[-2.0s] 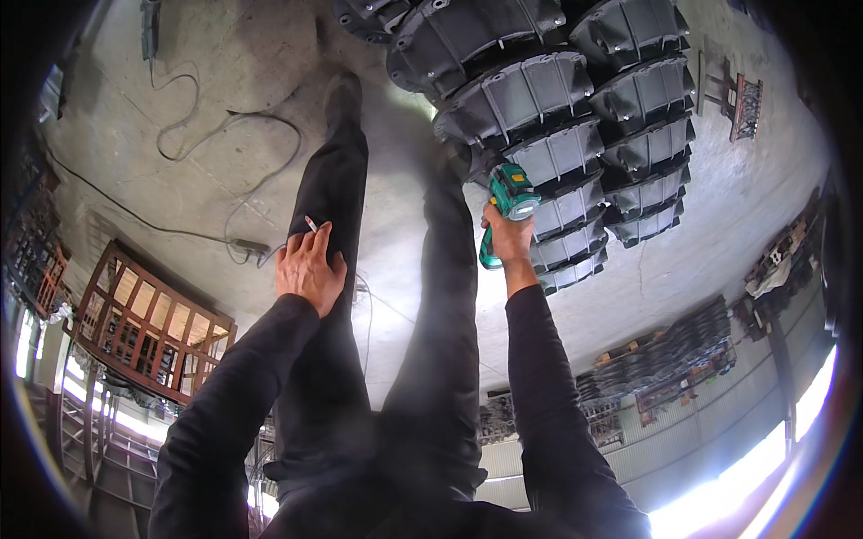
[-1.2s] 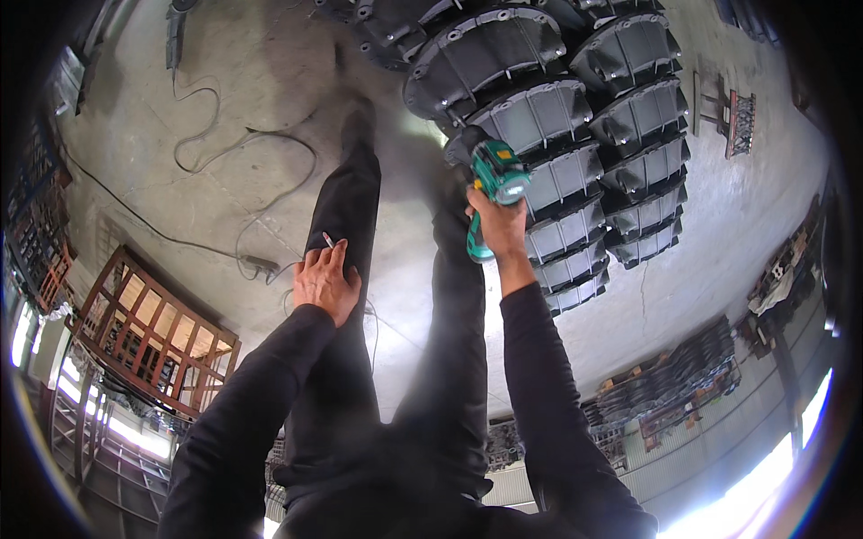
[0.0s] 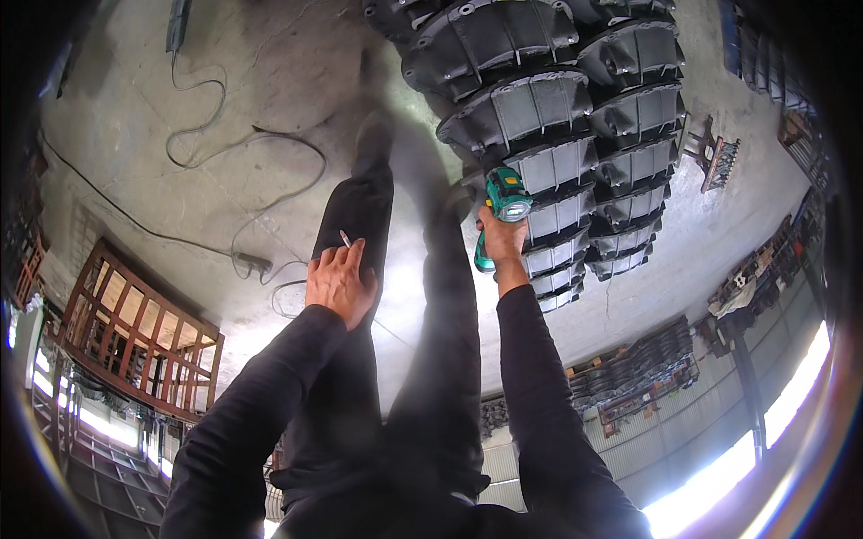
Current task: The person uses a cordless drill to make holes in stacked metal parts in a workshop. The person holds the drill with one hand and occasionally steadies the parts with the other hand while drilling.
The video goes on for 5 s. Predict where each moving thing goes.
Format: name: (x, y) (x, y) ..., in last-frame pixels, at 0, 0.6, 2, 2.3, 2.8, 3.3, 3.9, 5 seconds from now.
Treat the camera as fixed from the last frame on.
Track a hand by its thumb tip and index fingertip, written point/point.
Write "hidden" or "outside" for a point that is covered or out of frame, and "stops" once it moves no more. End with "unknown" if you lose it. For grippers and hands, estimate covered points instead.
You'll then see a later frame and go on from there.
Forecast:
green cordless drill: (506, 195) (493, 194) (601, 156) (601, 157) (594, 152) (589, 148) (598, 170) (596, 102)
lit cigarette: (345, 239) (334, 231) hidden (342, 216) (338, 207) (266, 180) (238, 139) (237, 133)
right hand: (483, 206)/(484, 211) (474, 208)/(477, 213) (574, 158)/(579, 154) (574, 164)/(576, 159) (570, 160)/(570, 158) (569, 161)/(566, 159) (575, 177)/(576, 172) (563, 102)/(566, 96)

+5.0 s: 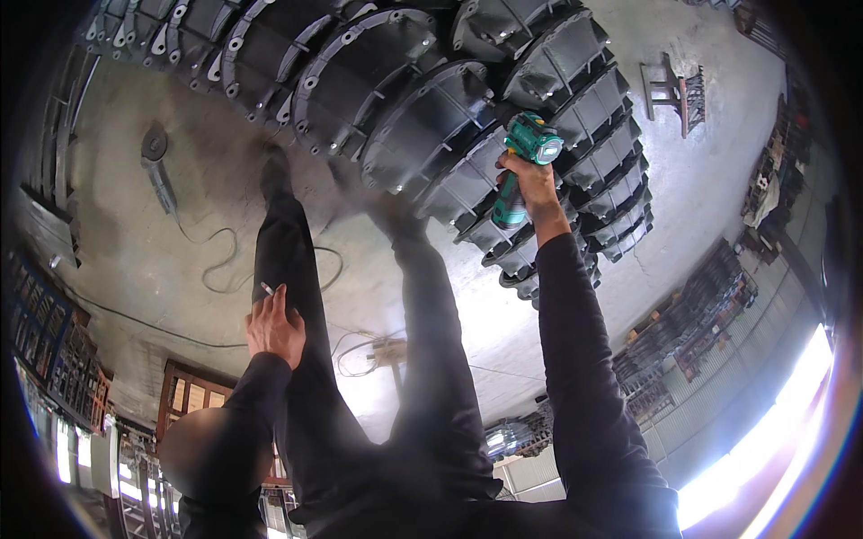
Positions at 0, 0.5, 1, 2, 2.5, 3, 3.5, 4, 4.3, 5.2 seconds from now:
green cordless drill: (531, 141) (531, 137) (532, 136) (537, 140) (498, 228) (445, 232) (441, 233) stops
right hand: (502, 158)/(504, 148) (505, 158)/(508, 149) (504, 156)/(507, 146) (513, 163)/(513, 150) (474, 252)/(475, 237) (422, 253)/(424, 243) (418, 250)/(421, 250) (421, 253)/(425, 249) (419, 251)/(423, 248) (426, 253)/(432, 254)

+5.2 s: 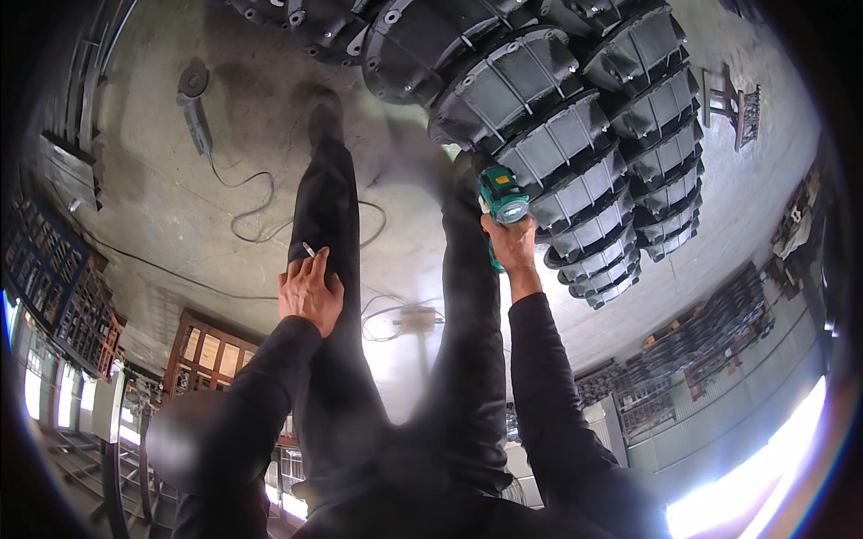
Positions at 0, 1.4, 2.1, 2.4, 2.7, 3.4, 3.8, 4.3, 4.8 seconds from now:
green cordless drill: (502, 195) (458, 143) (472, 142) (475, 143) (465, 145) (518, 155) (571, 56) (578, 52) (581, 55)
lit cigarette: (309, 249) (292, 242) (282, 229) (283, 226) stops
left hand: (330, 276)/(323, 248) (315, 271)/(307, 239) (303, 260)/(298, 228) (304, 258)/(297, 224) (309, 254)/(301, 221) stops
right hand: (487, 219)/(492, 221) (431, 166)/(433, 167) (448, 163)/(458, 173) (452, 168)/(465, 173) (451, 167)/(462, 171) (484, 172)/(490, 159) (536, 69)/(539, 62) (545, 73)/(548, 66) (552, 75)/(553, 67)

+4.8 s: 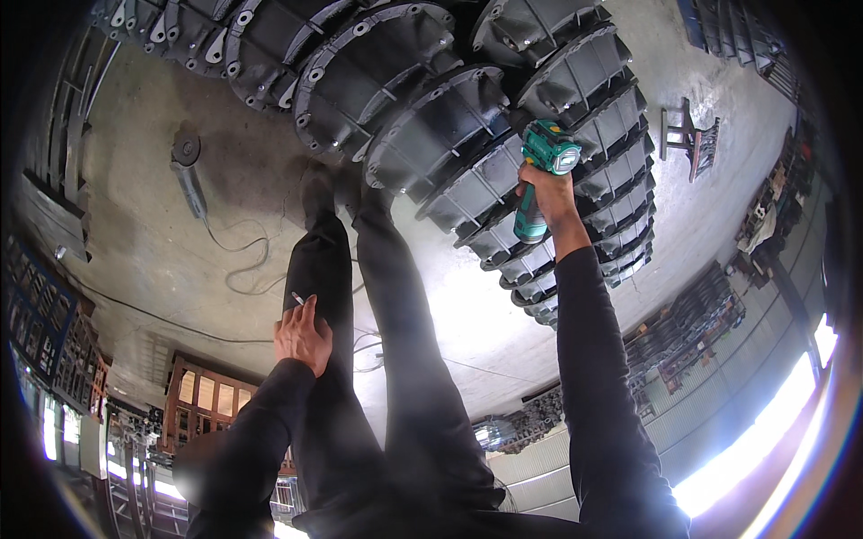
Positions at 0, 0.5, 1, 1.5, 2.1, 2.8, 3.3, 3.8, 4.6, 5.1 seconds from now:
green cordless drill: (549, 150) (544, 147) (552, 164) (526, 196) (497, 92) (512, 93) (506, 99) (504, 100) (495, 104) (401, 200)
lit cigarette: (297, 298) (290, 290) (294, 279) (207, 285) (211, 330) hidden hidden hidden (172, 253) (206, 257)
left hand: (320, 321)/(311, 296) (316, 315)/(305, 289) (313, 307)/(316, 291) (213, 289)/(206, 285) (193, 361)/(252, 281) unknown
right hand: (522, 171)/(523, 161) (517, 168)/(520, 165) (528, 183)/(530, 176) (499, 218)/(500, 207) (460, 112)/(466, 106) (476, 114)/(481, 106) (473, 121)/(480, 115) (470, 124)/(477, 117) (467, 129)/(469, 128) (376, 226)/(379, 220)

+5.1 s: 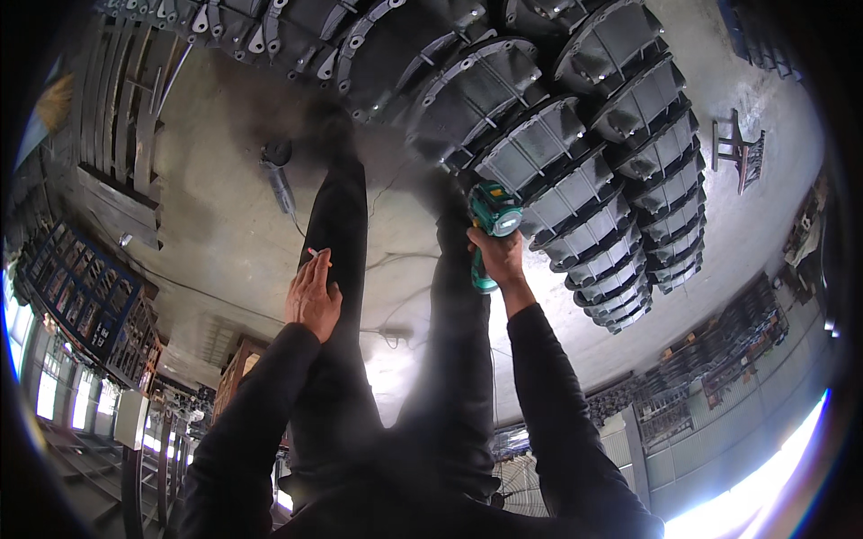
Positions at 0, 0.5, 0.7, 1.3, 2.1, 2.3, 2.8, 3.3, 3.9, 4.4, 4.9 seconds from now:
green cordless drill: (494, 210) (477, 208) (476, 209) (477, 209) (475, 208) (476, 229) (429, 149) (442, 155) (435, 157) (420, 154) (524, 93)
lit cigarette: (313, 252) (315, 249) (315, 248) (311, 244) (312, 247) (314, 249) (309, 246) (304, 235) (300, 229) stops
left hand: (330, 284)/(326, 246) (336, 277)/(328, 246) (336, 278)/(326, 247) (331, 274)/(324, 242) (333, 273)/(324, 245) (334, 274)/(326, 247) (324, 271)/(321, 246) (319, 261)/(314, 234) (318, 258)/(312, 227) stops
right hand: (472, 232)/(473, 226) (453, 224)/(458, 220) (456, 226)/(461, 226) (456, 225)/(463, 228) (459, 228)/(464, 230) (453, 240)/(457, 237) (408, 175)/(415, 172) (423, 180)/(430, 182) (418, 181)/(437, 184) (406, 181)/(427, 177) (485, 114)/(490, 110)

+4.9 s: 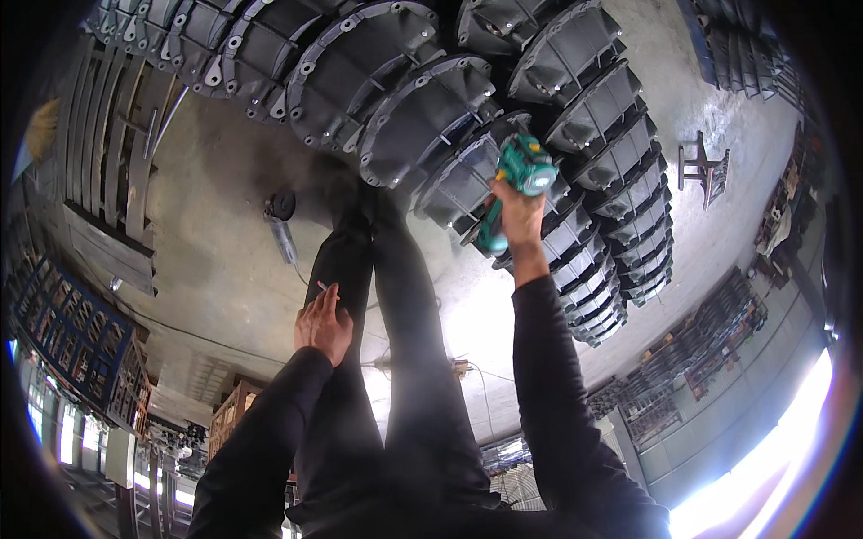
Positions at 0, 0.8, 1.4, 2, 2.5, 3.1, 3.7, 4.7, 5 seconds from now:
green cordless drill: (525, 167) (537, 133) (540, 131) (531, 128) (521, 145) (452, 145) (357, 181) (447, 153) (459, 95)
lit cigarette: (322, 286) (319, 286) (318, 287) (314, 283) (217, 259) (124, 184) (135, 210) (147, 211) (137, 201)
left hand: (342, 312)/(333, 285) (339, 310)/(331, 285) (339, 313)/(329, 286) (336, 307)/(324, 278) (247, 285)/(231, 251) (141, 209)/(136, 177) (142, 240)/(142, 209) (157, 240)/(157, 207) (144, 230)/(145, 200)
right hand: (491, 187)/(494, 182) (507, 153)/(510, 147) (513, 153)/(515, 147) (507, 149)/(506, 147) (494, 166)/(495, 159) (413, 153)/(423, 149) (317, 193)/(325, 190) (403, 169)/(400, 164) (417, 97)/(424, 97)

